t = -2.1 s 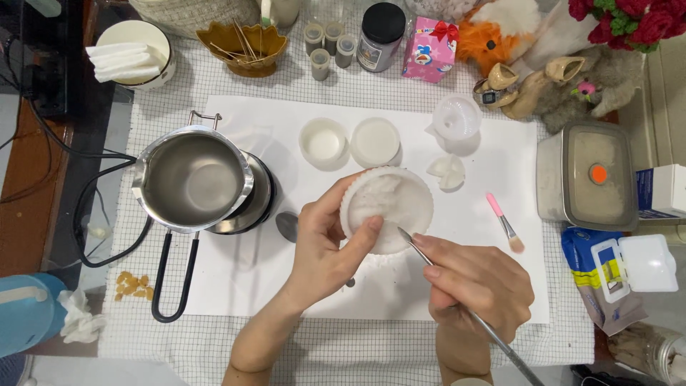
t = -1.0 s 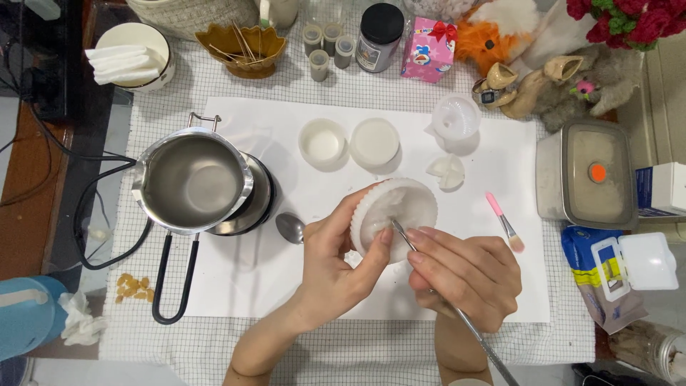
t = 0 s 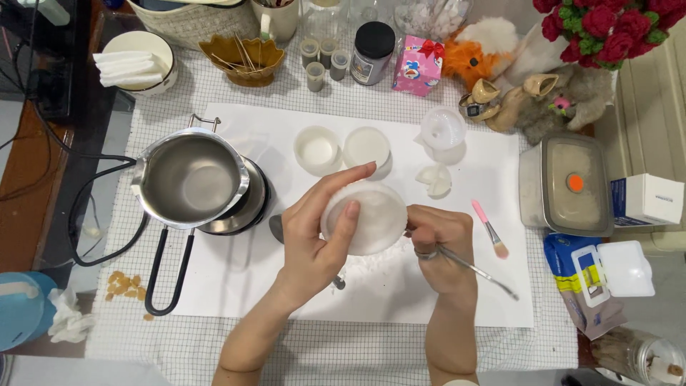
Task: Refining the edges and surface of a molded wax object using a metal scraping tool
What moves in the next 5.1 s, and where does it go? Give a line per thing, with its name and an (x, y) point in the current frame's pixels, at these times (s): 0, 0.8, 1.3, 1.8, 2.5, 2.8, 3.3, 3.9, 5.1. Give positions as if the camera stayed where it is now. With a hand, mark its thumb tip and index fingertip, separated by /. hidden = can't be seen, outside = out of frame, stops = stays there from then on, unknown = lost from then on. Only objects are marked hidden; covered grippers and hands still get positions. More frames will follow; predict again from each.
round white scalloped wax piece: (364, 218) (394, 221) (393, 220) (389, 217) (368, 201) (379, 205) (385, 210) (388, 218) (388, 227)
long metal scraping tool: (463, 263) (484, 259) (484, 257) (483, 258) (486, 237) (474, 286) (469, 289) (453, 292) (497, 280)
right hand: (423, 231)/(403, 247) (421, 210)/(427, 240) (420, 207)/(426, 239) (416, 204)/(445, 236) (461, 206)/(463, 192) (462, 303)/(454, 275) (429, 275)/(441, 260) (423, 284)/(428, 263) (434, 256)/(428, 245)

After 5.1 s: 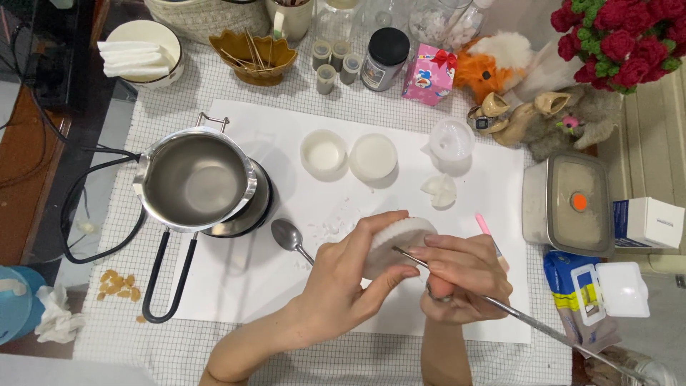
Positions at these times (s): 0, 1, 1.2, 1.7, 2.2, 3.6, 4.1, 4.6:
long metal scraping tool: (512, 311) (458, 324) (454, 326) (446, 327) (449, 332) (458, 326) (454, 334) (530, 284)
left hand: (410, 269)/(399, 218) (394, 246)/(400, 203) (394, 248)/(400, 207) (392, 249)/(396, 210) (391, 253)/(397, 211) (388, 245)/(399, 206) (394, 255)/(406, 208) (400, 249)/(418, 212)
right hand: (447, 281)/(440, 268) (432, 311)/(438, 294) (429, 317)/(438, 300) (420, 315)/(429, 299) (421, 316)/(429, 302) (424, 306)/(428, 293) (423, 308)/(429, 302) (454, 257)/(443, 255)

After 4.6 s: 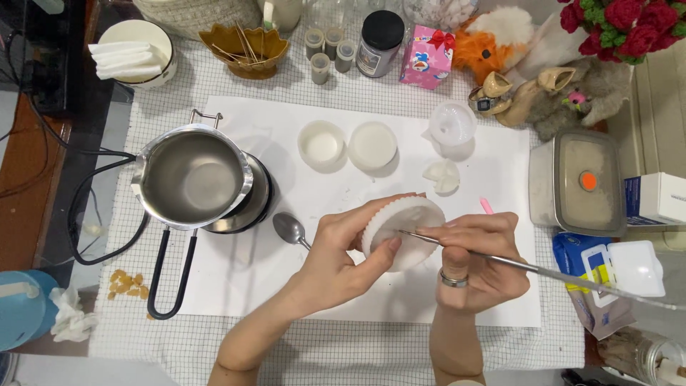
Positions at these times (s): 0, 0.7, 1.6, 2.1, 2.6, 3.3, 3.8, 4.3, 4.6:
round white scalloped wax piece: (404, 232) (396, 226) (409, 228) (400, 228) (399, 238) (412, 223) (408, 220) stops
long metal scraping tool: (531, 268) (454, 315) (539, 249) (449, 321) (448, 326) (540, 251) (447, 313) (441, 312) (437, 313)
left hand: (396, 238)/(413, 200) (385, 234)/(403, 191) (399, 237)/(410, 198) (387, 234)/(403, 194) (383, 249)/(402, 198) (402, 236)/(416, 190) (386, 224)/(407, 188) (388, 227)/(408, 187) (385, 231)/(399, 184)
right hand: (450, 244)/(441, 242) (419, 291)/(425, 280) (454, 235)/(443, 232) (418, 292)/(422, 281) (419, 309)/(425, 295) (452, 236)/(433, 224) (409, 275)/(414, 264) (413, 276)/(416, 269) (411, 274)/(413, 272)

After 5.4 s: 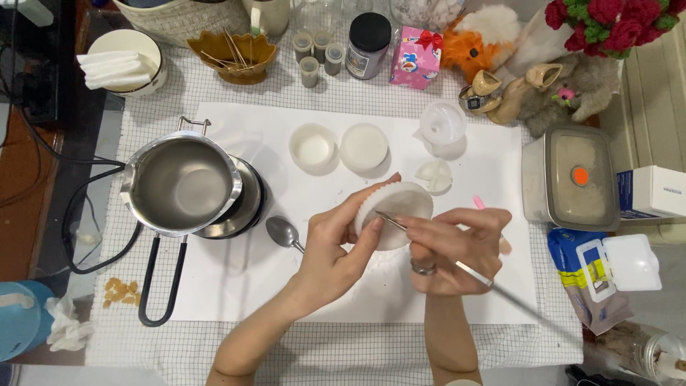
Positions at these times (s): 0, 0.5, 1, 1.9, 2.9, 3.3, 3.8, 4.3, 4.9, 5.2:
round white scalloped wax piece: (394, 214) (386, 215) (389, 222) (382, 203) (387, 216) (391, 216) (396, 217) (381, 209) (385, 209) (387, 208)
long metal scraping tool: (485, 281) (435, 312) (436, 315) (445, 301) (431, 314) (435, 316) (484, 286) (422, 306) (416, 308) (426, 306)
left hand: (378, 219)/(391, 182) (368, 223)/(380, 183) (371, 235)/(377, 190) (367, 206)/(374, 175) (366, 229)/(370, 192) (372, 231)/(378, 194) (380, 220)/(388, 186) (366, 219)/(370, 183) (368, 223)/(367, 188) (370, 222)/(372, 190)
right hand: (419, 252)/(407, 239) (397, 282)/(400, 263) (400, 280)/(404, 271) (404, 259)/(408, 251) (401, 276)/(403, 271) (404, 267)/(404, 266) (422, 248)/(422, 238) (388, 271)/(397, 261) (399, 262)/(393, 264) (402, 254)/(398, 254)

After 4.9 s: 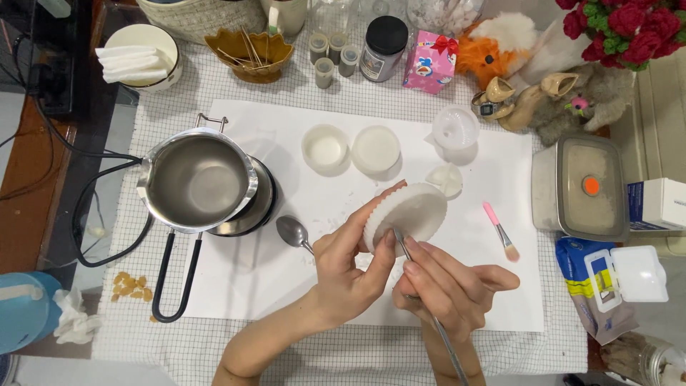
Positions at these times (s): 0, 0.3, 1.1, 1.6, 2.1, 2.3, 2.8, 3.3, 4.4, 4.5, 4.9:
round white scalloped wax piece: (406, 218) (408, 217) (400, 204) (398, 213) (406, 223) (408, 224) (409, 223) (395, 206) (401, 214) (401, 217) (407, 217)
long metal scraping tool: (436, 320) (446, 318) (456, 305) (445, 308) (450, 318) (451, 319) (515, 269) (453, 315) (469, 312) (487, 306) (517, 267)
left hand: (388, 232)/(388, 196) (390, 230)/(394, 198) (389, 211)/(387, 178) (386, 220)/(384, 184) (394, 234)/(387, 203) (395, 235)/(388, 205) (395, 232)/(398, 203) (384, 212)/(380, 184) (391, 226)/(384, 197) (391, 227)/(385, 198) (391, 224)/(397, 191)
right hand: (419, 272)/(413, 274) (422, 264)/(418, 264) (417, 277)/(420, 247) (414, 271)/(416, 260) (423, 280)/(420, 271) (425, 276)/(420, 270) (436, 250)/(433, 233) (417, 266)/(415, 256) (421, 262)/(417, 247) (430, 252)/(419, 242) (438, 238)/(430, 230)

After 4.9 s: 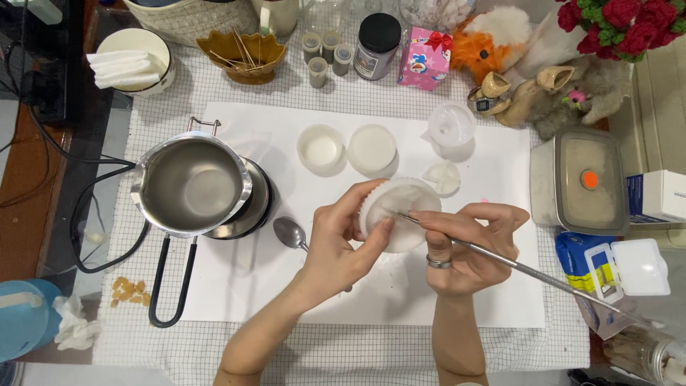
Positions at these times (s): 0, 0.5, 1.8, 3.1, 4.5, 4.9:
round white scalloped wax piece: (400, 214) (382, 204) (382, 204) (396, 221) (387, 218) (384, 204)
long metal scraping tool: (509, 263) (451, 301) (456, 303) (526, 243) (468, 306) (514, 272)
left hand: (384, 222)/(389, 188) (368, 211)/(366, 177) (374, 210)/(371, 171) (386, 232)/(389, 182) (381, 231)/(374, 182) (379, 215)/(376, 162)
right hand: (429, 235)/(423, 227) (405, 260)/(407, 247) (412, 267)/(413, 243) (436, 228)/(420, 218) (419, 264)/(409, 238) (444, 239)/(429, 234)

